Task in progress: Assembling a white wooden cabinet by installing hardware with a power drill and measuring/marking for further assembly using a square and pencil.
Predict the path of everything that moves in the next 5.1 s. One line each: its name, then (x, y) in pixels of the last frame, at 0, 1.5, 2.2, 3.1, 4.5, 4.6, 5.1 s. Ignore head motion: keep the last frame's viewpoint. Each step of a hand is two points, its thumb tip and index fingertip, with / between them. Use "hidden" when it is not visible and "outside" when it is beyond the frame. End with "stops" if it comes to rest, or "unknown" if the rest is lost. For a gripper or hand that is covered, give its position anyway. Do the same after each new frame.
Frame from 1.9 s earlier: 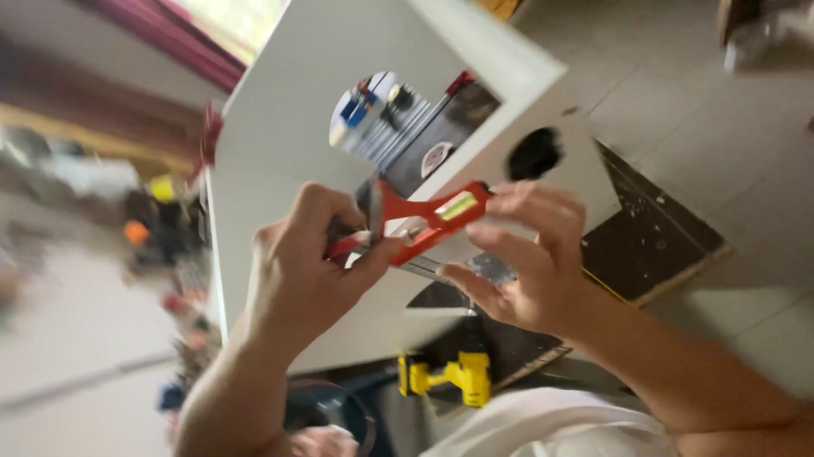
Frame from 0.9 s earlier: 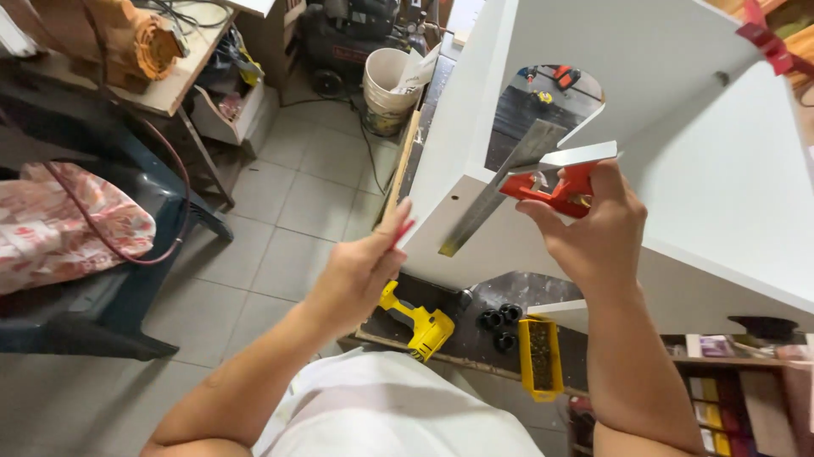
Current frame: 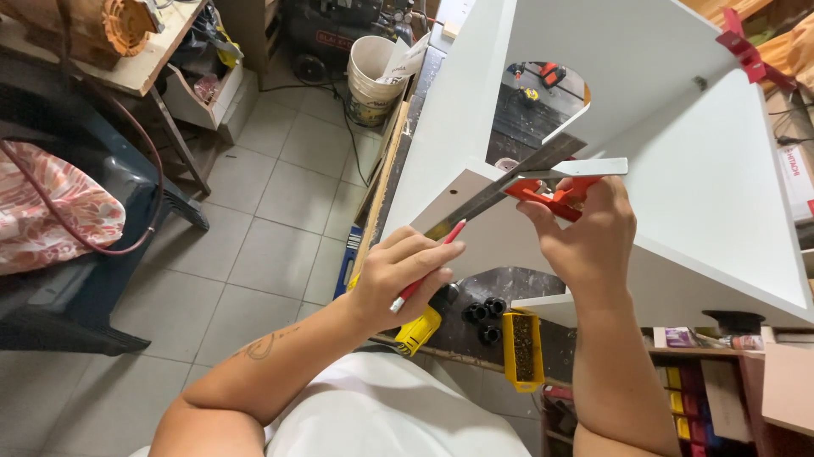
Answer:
red pencil: (427, 267) (431, 243) (435, 259) (453, 250) stops
left hand: (450, 273)/(464, 256) (446, 243)/(457, 230) (455, 249)/(458, 246) (473, 245)/(477, 235) stops

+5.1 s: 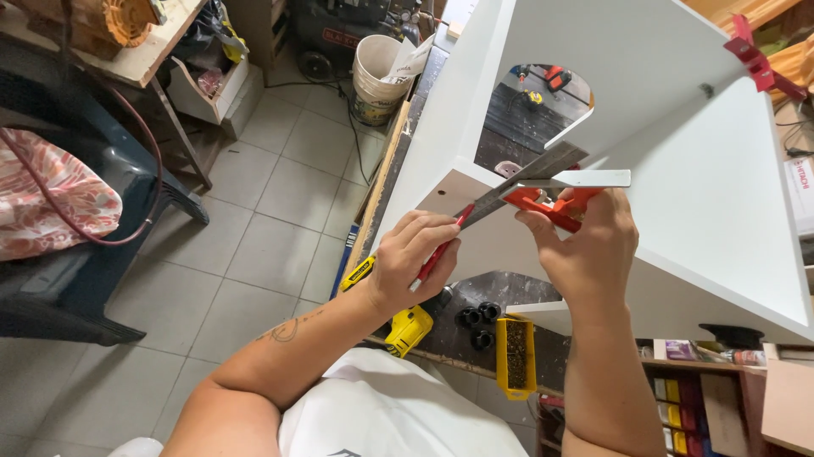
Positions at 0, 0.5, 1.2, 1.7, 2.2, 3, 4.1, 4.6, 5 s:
red combination square with steel blade: (521, 190) (521, 191) (520, 191) (436, 248) (364, 233) (425, 187) stops
red pencil: (441, 248) (440, 245) (431, 250) (359, 266) (277, 209) (354, 163) (352, 165) (360, 173) (356, 163)
left hand: (460, 244)/(466, 234) (458, 241)/(465, 232) (451, 244)/(461, 232) (421, 249)/(411, 229) (339, 249)/(311, 180) (413, 175)/(379, 162) (417, 187)/(375, 158) (417, 195)/(380, 169) (413, 201)/(374, 163)
right hand: (532, 209)/(571, 193) (531, 210)/(570, 194) (529, 212)/(570, 198) (457, 276)/(510, 227) (426, 313)/(425, 300) (496, 244)/(523, 239) (493, 218)/(478, 213) (485, 211)/(478, 214) (488, 210)/(475, 212)

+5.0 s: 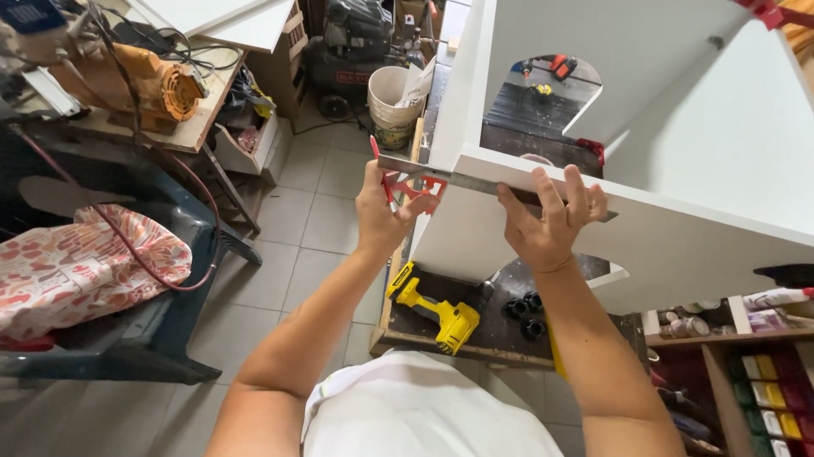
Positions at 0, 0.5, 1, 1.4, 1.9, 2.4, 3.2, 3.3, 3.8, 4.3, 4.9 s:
red pencil: (383, 173) (422, 226) (446, 215) (446, 214) (446, 213) (444, 214) (444, 215) (445, 215) (443, 215) (443, 216) (394, 162)
left hand: (438, 197)/(398, 170) (434, 222)/(445, 203) (458, 209)/(467, 208) (458, 207)/(467, 206) (457, 208)/(466, 207) (456, 208)/(465, 210) (455, 208)/(464, 213) (455, 209)/(463, 213) (455, 208)/(463, 211) (453, 209)/(462, 214) (435, 181)/(427, 163)
right hand: (507, 190)/(495, 194) (515, 196)/(495, 196) (523, 198)/(495, 192) (524, 198)/(496, 192) (525, 198)/(494, 192) (523, 201)/(494, 192) (522, 199)/(494, 192) (522, 199)/(494, 192) (525, 200)/(495, 191) (522, 203)/(494, 193) (524, 207)/(495, 194)

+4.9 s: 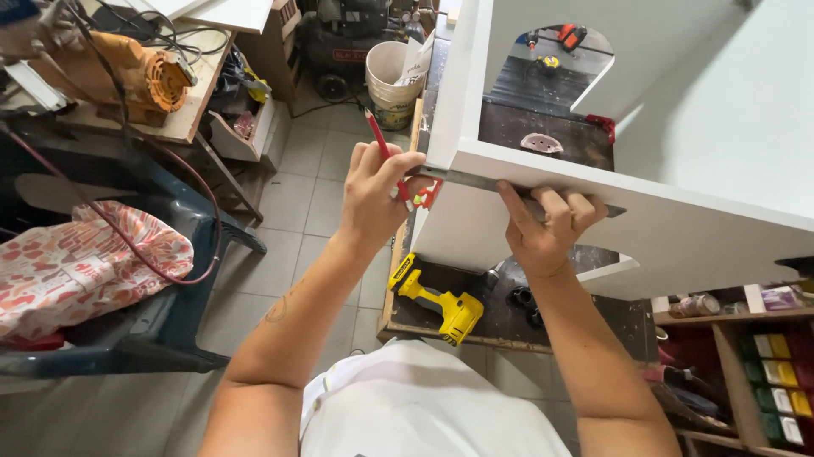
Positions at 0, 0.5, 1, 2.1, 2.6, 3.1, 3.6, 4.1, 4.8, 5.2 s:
red combination square with steel blade: (452, 178) (458, 177) (486, 184) (504, 202) (504, 200) (494, 197) (494, 197) (518, 213) (503, 338) (548, 322)
red pencil: (387, 156) (386, 169) (377, 169) (435, 216) (436, 213) (436, 213) (439, 214) (403, 189) (431, 281) (421, 283)
left hand: (431, 175)/(422, 156) (429, 179)/(422, 167) (433, 180)/(418, 170) (466, 218)/(480, 222) (467, 214)/(478, 220) (466, 210)/(479, 222) (465, 210)/(481, 223) (440, 218)/(452, 200) (442, 300)/(456, 291) (429, 287)/(414, 284)
right hand: (528, 201)/(497, 187) (489, 219)/(489, 214) (421, 207)/(399, 200) (438, 202)/(425, 195) (439, 200)/(425, 191) (429, 199)/(416, 190) (429, 199)/(417, 190) (439, 210)/(426, 200) (435, 345)/(434, 344) (509, 336)/(499, 337)

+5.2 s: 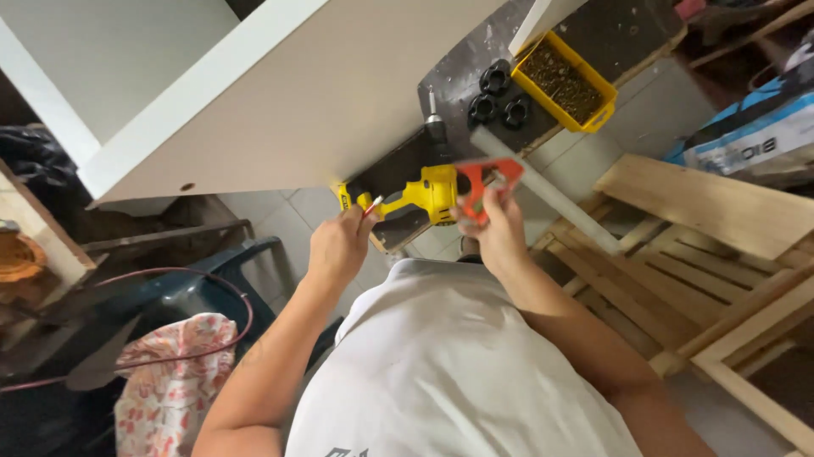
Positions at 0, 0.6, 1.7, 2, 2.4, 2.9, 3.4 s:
red combination square with steel blade: (502, 171) (520, 78) (508, 54) stops
red pencil: (370, 209) (400, 161) (387, 157) stops
yellow cordless drill: (417, 196) (417, 196) (408, 192) (409, 188) (411, 196) (476, 234) (460, 285)
left hand: (375, 216)/(363, 221) (397, 170)/(396, 168) (417, 214)/(411, 171) (412, 208)/(409, 165) (414, 210)/(412, 171) (500, 237)/(470, 208) (481, 295)/(454, 276)
right hand: (490, 184)/(484, 187) (461, 50)/(461, 53) (549, 68)/(551, 70) (547, 73)/(544, 72) (551, 69)/(548, 73) (551, 59)/(550, 58) (518, 146)/(515, 147)

